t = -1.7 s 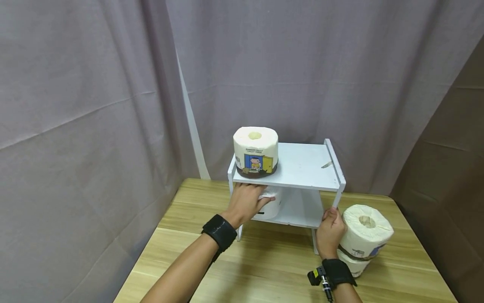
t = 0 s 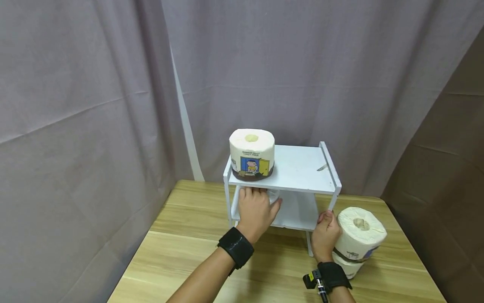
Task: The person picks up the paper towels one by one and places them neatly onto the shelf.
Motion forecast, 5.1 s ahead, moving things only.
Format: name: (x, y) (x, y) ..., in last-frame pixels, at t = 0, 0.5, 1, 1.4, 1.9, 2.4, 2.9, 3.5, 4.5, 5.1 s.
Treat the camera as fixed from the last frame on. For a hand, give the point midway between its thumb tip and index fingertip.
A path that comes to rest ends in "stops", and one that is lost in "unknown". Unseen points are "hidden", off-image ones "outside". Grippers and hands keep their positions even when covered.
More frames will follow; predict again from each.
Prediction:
left hand: (280, 193) (282, 186) (281, 186) (278, 189) (278, 188) (276, 191) (271, 193) (264, 191) (261, 199) (254, 206)

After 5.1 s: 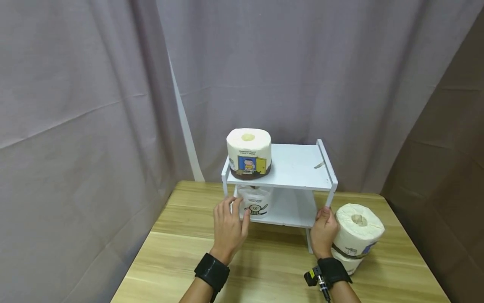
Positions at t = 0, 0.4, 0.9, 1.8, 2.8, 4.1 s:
left hand: (253, 205) (241, 204) (233, 197) (237, 198) stops
right hand: (329, 211) (329, 212) (329, 212) (329, 212) (331, 207) (348, 214)

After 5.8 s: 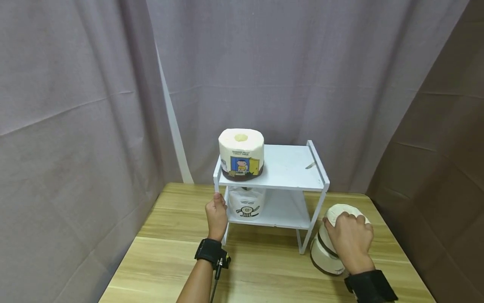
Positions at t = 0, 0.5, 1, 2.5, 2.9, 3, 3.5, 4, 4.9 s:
cream paper roll with cartoon wrapper: (345, 231) (345, 232) (347, 235) (334, 243) (327, 241) (324, 239) (313, 236) (305, 228) (294, 215)
right hand: (342, 222) (343, 226) (345, 232) (333, 239) (325, 237) (322, 234) (312, 230) (303, 225) (294, 212)

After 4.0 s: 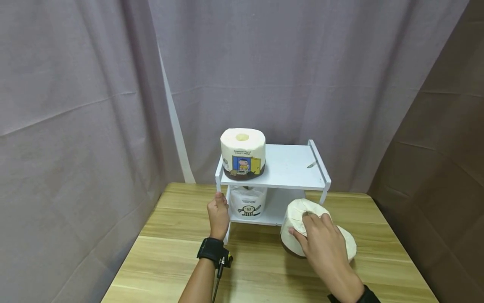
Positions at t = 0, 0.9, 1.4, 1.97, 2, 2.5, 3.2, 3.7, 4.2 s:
cream paper roll with cartoon wrapper: (306, 227) (295, 214) (294, 210) (293, 207) stops
right hand: (305, 224) (295, 211) (294, 207) (293, 200) (293, 200) (290, 194) (287, 199) (284, 185) (286, 183)

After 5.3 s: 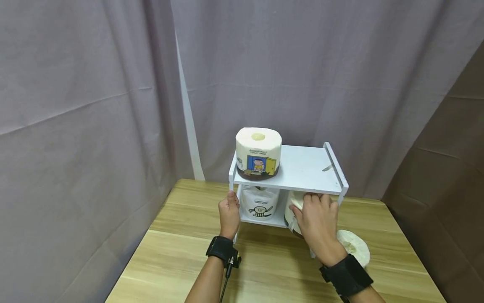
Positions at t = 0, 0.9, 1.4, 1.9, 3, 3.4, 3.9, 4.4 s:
right hand: (306, 205) (309, 207) (309, 205) (307, 205) (300, 202) (298, 200) (303, 202) (305, 205)

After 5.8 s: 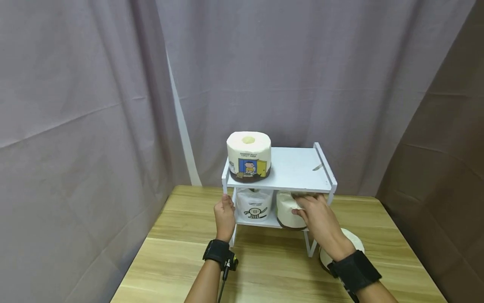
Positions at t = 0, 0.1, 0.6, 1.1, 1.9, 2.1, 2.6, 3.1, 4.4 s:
right hand: (303, 207) (303, 207) (298, 201) (294, 203) (289, 189) (289, 189) (293, 202) (297, 201) (299, 201)

